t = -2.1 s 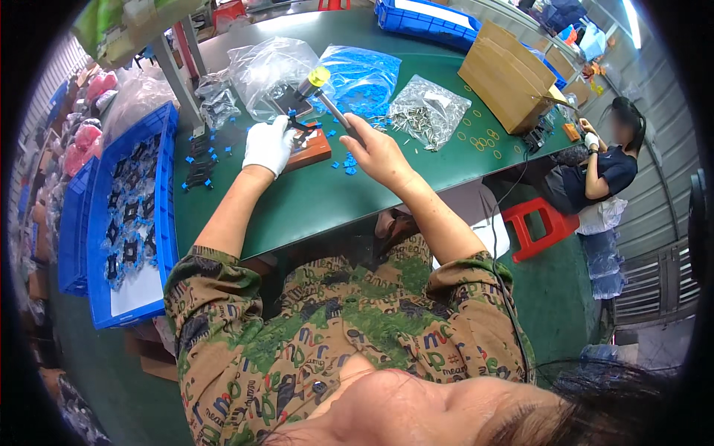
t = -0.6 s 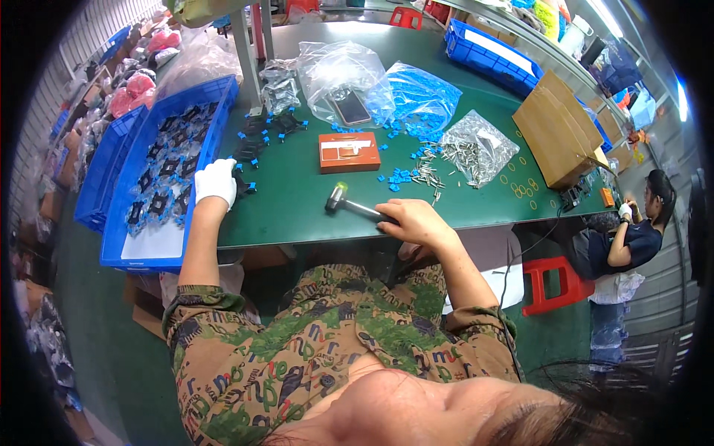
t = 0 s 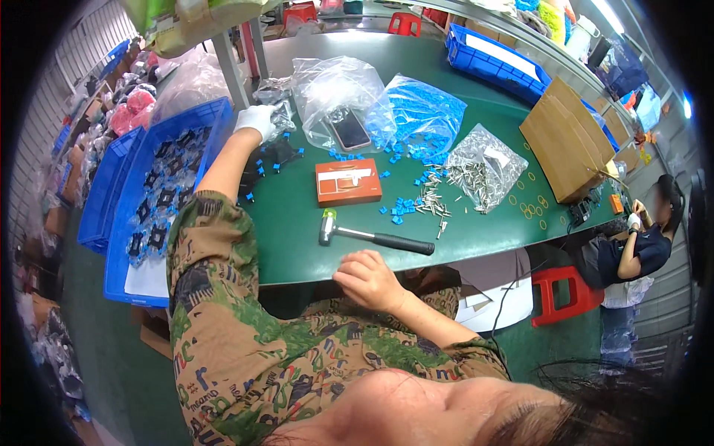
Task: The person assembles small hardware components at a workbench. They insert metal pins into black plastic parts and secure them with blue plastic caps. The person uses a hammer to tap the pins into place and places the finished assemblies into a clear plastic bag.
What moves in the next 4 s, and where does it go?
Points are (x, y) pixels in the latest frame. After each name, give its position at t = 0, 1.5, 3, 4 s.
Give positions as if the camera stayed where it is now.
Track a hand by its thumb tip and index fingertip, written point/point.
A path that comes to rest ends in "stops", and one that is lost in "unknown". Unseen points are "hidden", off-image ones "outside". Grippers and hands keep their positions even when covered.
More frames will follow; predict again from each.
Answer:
black bracket sealed in clear bag: (279, 116) (266, 104) (382, 298) (353, 294)
black X-shaped bracket: hidden (265, 109) (383, 303) (357, 297)
small clear plastic bag: hidden (265, 106) (385, 299) (360, 295)
left hand: (271, 123)/(273, 112) (247, 93)/(284, 92) (381, 322)/(401, 298) (365, 308)/(376, 276)
right hand: (346, 286)/(337, 276) (342, 274)/(339, 265) (395, 314)/(399, 308) (419, 293)/(412, 305)

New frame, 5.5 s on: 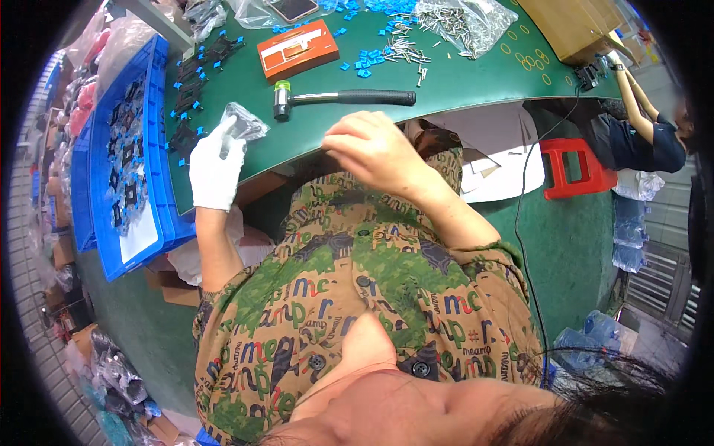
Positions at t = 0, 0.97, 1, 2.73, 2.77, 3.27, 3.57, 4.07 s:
black X-shaped bracket: (231, 134) (278, 163) (280, 162) (324, 121) (326, 120) (333, 125) (350, 155) (344, 203)
small clear plastic bag: (234, 129) (277, 156) (281, 155) (325, 108) (328, 107) (335, 114) (353, 145) (361, 198)
left hand: (238, 144)/(231, 120) (257, 176)/(283, 159) (256, 175)/(280, 159) (314, 132)/(312, 103) (318, 135)/(317, 105) (321, 130)/(331, 108) (336, 141)/(348, 126) (348, 182)/(366, 172)
right hand: (336, 157)/(330, 145) (306, 178)/(295, 169) (314, 184)/(301, 176) (338, 163)/(337, 144) (336, 161)/(333, 143) (364, 135)/(356, 130) (370, 125)/(363, 128) (385, 130)/(378, 131)

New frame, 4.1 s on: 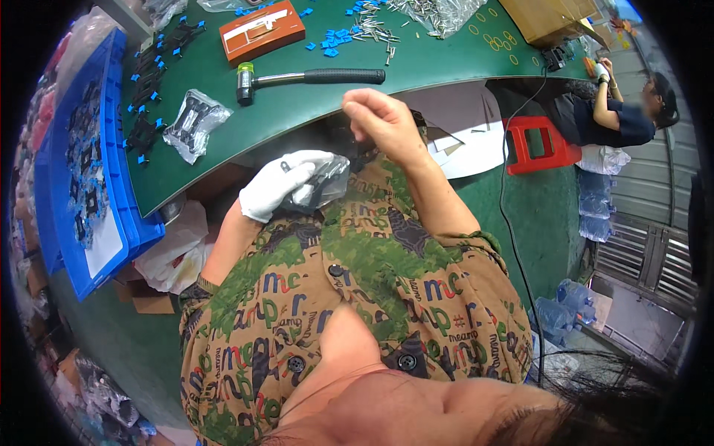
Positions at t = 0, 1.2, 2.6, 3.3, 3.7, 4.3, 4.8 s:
black X-shaped bracket: (307, 187) (280, 129) (301, 130) (361, 148) (355, 150) (340, 155) (341, 169)
small clear plastic bag: (324, 182) (413, 28) (454, 4) (454, 4) hidden hidden hidden
metal pin: hidden hidden hidden hidden (370, 124) (343, 133) (338, 141)
left hand: (310, 165)/(328, 154) (266, 119)/(278, 106) (275, 124)/(289, 98) (347, 136)/(357, 121) (348, 142)/(354, 130) (340, 147)/(341, 137) (332, 150)/(348, 150)
right hand: (346, 109)/(338, 111) (410, 17)/(422, 7) (419, 32)/(408, 22) (413, 75)/(405, 67) (389, 120)/(379, 121) (353, 137)/(348, 126) (359, 137)/(341, 120)

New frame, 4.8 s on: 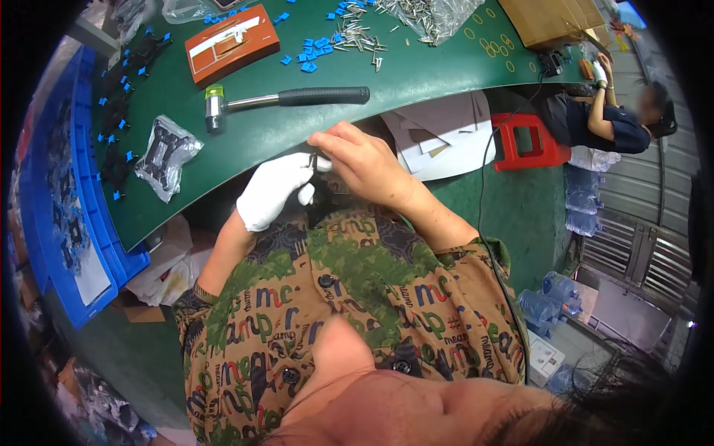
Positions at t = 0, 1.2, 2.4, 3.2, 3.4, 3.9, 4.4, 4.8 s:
black X-shaped bracket: (318, 187) (309, 208) (307, 214) (312, 215) stops
metal pin: (314, 161) (308, 184) (311, 181) (317, 185) (319, 186) hidden hidden hidden
small blue plastic cap: hidden hidden hidden hidden (312, 171) (320, 188) (328, 186) (327, 180)
left hand: (308, 169)/(324, 168) (308, 194)/(312, 202) (312, 193)/(313, 205) (316, 200)/(315, 202) (317, 199)/(318, 200) (321, 202)/(317, 202) stops
right hand: (334, 155)/(314, 140) (314, 178)/(307, 171) (286, 63)/(287, 54) (298, 108)/(293, 103) (317, 170)/(313, 167) (325, 194)/(334, 186) (334, 190)/(340, 186) (333, 186)/(339, 182)

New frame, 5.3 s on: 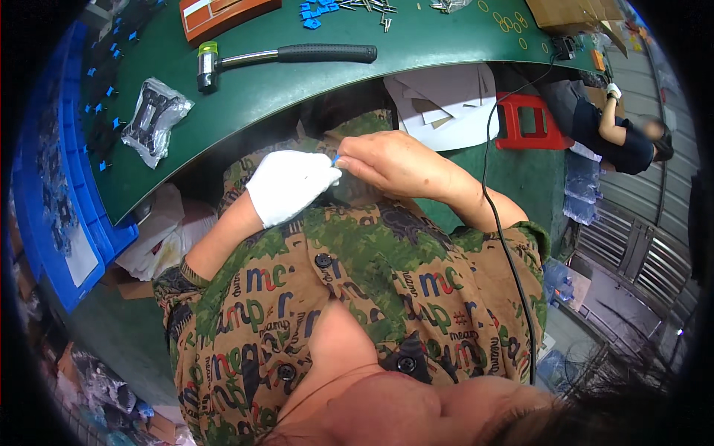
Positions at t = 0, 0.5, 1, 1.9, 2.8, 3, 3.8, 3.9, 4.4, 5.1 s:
black X-shaped bracket: (322, 192) (290, 190) (283, 134) (311, 136) (310, 154) (307, 154) (307, 171) (308, 172) (300, 173) (308, 178)
small blue plastic cap: (335, 159) (301, 163) (268, 168) hidden hidden hidden hidden hidden hidden hidden
metal pin: hidden hidden hidden (318, 101) (295, 132) (291, 136) (302, 147) (303, 148) (298, 147) (308, 155)
left hand: (331, 179)/(322, 181) (309, 162)/(314, 177) (277, 130)/(292, 111) (299, 130)/(308, 129) (306, 135)/(308, 140) (302, 136)/(303, 137) (302, 158)/(312, 162) (302, 158)/(313, 162) (297, 159)/(304, 164) (305, 172)/(313, 171)
right hand: (342, 166)/(350, 162) (315, 171)/(325, 178) (389, 15)/(386, 8) (331, 95)/(320, 89) (304, 137)/(297, 130) (300, 136)/(296, 129) (309, 136)/(297, 132) (309, 137)/(298, 132) (304, 141)/(296, 136) (318, 26)/(313, 17)

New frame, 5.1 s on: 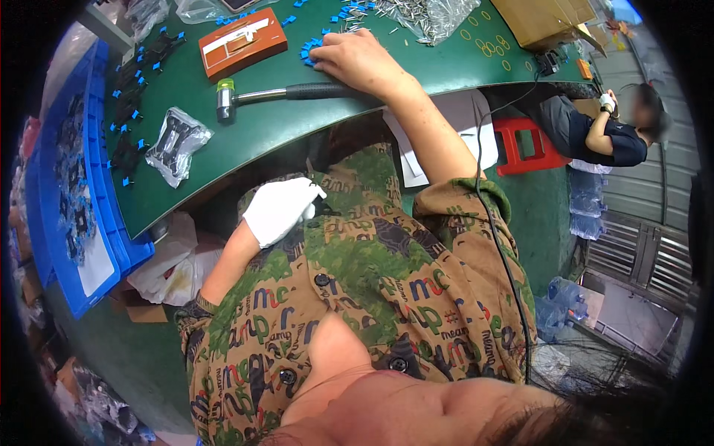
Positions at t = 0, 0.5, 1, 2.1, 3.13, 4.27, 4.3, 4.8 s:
black X-shaped bracket: (314, 205) (316, 206) (318, 206) (322, 214) (280, 177) (308, 171) (308, 171) (307, 189)
small blue plastic cap: hidden hidden (315, 183) (323, 190) (292, 200) (312, 199) (311, 199) (299, 215)
metal pin: hidden hidden hidden hidden (372, 63) (299, 144) (299, 144) (297, 161)
left hand: (311, 199)/(319, 199) (312, 198)/(320, 199) (316, 194)/(318, 201) (326, 204)/(314, 214) (263, 191)/(271, 148) (302, 159)/(304, 151) (302, 159)/(304, 151) (299, 174)/(306, 174)
right hand: (318, 66)/(313, 57) (322, 56)/(321, 51) (319, 188)/(323, 180) (329, 196)/(342, 191) (378, 67)/(375, 59) (311, 148)/(307, 145) (310, 149)/(306, 145) (309, 162)/(297, 149)

